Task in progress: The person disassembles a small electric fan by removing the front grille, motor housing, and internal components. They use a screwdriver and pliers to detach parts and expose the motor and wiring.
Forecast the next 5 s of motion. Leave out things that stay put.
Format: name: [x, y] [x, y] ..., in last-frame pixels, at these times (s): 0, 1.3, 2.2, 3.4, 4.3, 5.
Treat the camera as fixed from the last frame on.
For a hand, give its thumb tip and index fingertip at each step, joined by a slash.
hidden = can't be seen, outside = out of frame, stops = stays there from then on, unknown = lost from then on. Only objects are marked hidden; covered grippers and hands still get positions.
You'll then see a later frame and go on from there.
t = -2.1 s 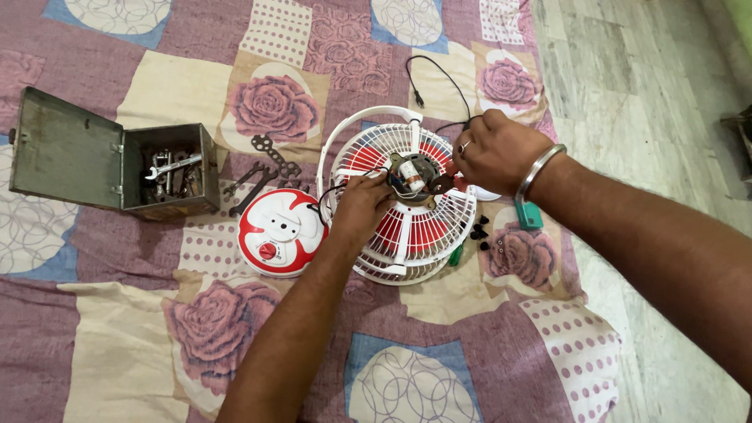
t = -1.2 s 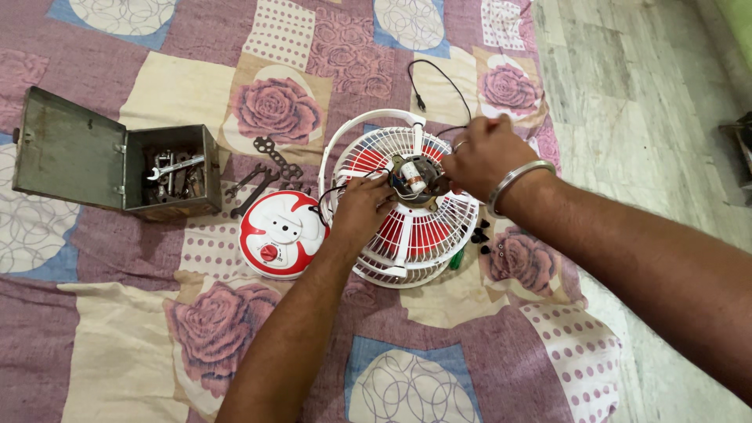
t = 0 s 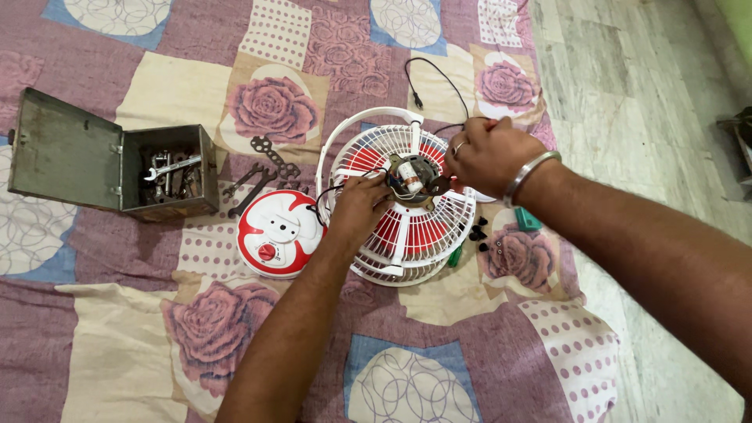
red-handled pliers: [454, 181] [452, 184] [450, 174] [463, 181] [470, 211] [494, 236]
left hand: [390, 204]/[392, 190] [390, 204]/[390, 189] [390, 204]/[391, 188] [391, 205]/[391, 189] [393, 205]/[387, 189] [420, 223]/[431, 190]
right hand: [463, 185]/[468, 152] [450, 194]/[473, 173] [465, 171]/[451, 155] [491, 201]/[500, 179] [493, 221]/[497, 208] [492, 256]/[497, 237]

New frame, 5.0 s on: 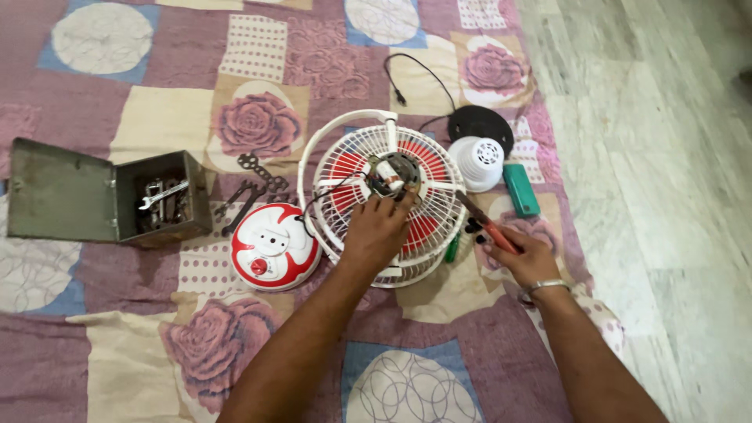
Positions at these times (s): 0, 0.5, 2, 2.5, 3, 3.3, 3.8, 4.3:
red-handled pliers: [490, 228] [477, 225] [485, 180] [486, 217] [481, 229] [483, 224] [477, 229] [475, 229]
white fan cage with motor and red blades: [388, 196] [391, 193] [386, 171] [394, 201] [391, 208] stops
left hand: [406, 224]/[412, 190] [414, 225]/[411, 183] [304, 177]/[290, 157] [305, 189]/[290, 159] [312, 185]/[302, 157] [394, 209]/[364, 164] [409, 216]/[392, 175] [409, 214]/[393, 175]
right hand: [488, 250]/[494, 229] [476, 248]/[481, 232] [456, 199]/[469, 189] [459, 245]/[465, 234] [466, 244]/[477, 242] [466, 239]/[475, 238] [463, 241]/[474, 235] [462, 244]/[474, 236]

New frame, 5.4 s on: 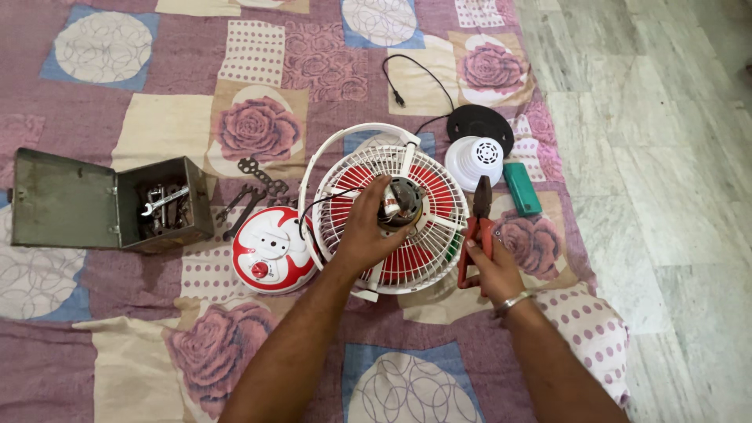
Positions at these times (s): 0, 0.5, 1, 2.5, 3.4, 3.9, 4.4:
red-handled pliers: [478, 229] [463, 255] [474, 216] [443, 195] [430, 188] [432, 188] [437, 200]
right hand: [471, 243]/[468, 235] [461, 283]/[452, 252] [483, 235]/[476, 201] [451, 216]/[449, 198] [446, 215]/[444, 196] [447, 211]/[445, 195] [446, 210]/[444, 189]

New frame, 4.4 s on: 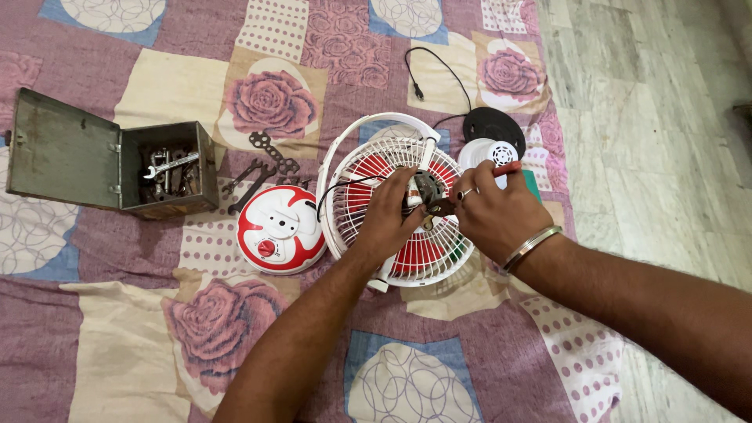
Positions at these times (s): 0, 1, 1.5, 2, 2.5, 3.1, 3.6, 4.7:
red-handled pliers: [465, 194] [454, 188] [460, 189] [459, 200] [458, 188] [461, 197] [458, 187] [447, 186]
right hand: [473, 205]/[474, 184] [469, 213]/[470, 194] [472, 205]/[473, 182] [477, 211]/[477, 204] [480, 208]/[481, 196] [472, 207]/[480, 192] [479, 202]/[482, 190] [469, 205]/[469, 181]

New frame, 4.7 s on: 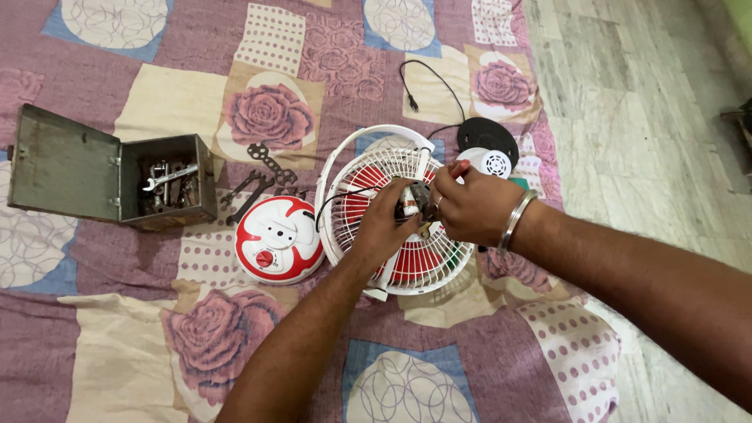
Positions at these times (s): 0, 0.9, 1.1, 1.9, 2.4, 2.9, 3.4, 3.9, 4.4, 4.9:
red-handled pliers: [442, 193] [447, 194] [444, 196] [519, 185] [510, 233] [490, 230] stops
right hand: [464, 211]/[463, 188] [466, 203]/[465, 183] [459, 203]/[449, 178] [523, 205]/[543, 173] [506, 245]/[518, 232] [490, 247]/[504, 231] stops

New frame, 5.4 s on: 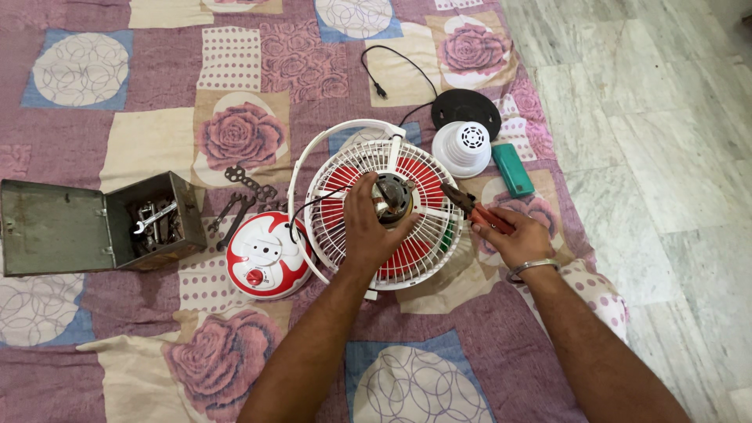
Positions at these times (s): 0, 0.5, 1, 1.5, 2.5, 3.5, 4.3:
red-handled pliers: [477, 211] [501, 198] [530, 195] [524, 197] [519, 197] stops
left hand: [411, 221]/[371, 177] [408, 214]/[373, 172] [409, 216]/[372, 176] [405, 214]/[374, 174] [406, 216]/[373, 173] [408, 219]/[390, 183] [407, 215]/[402, 201]
right hand: [477, 229]/[494, 211] [501, 213]/[512, 204] [535, 195]/[524, 200] [527, 198]/[520, 201] [521, 199]/[517, 200] stops

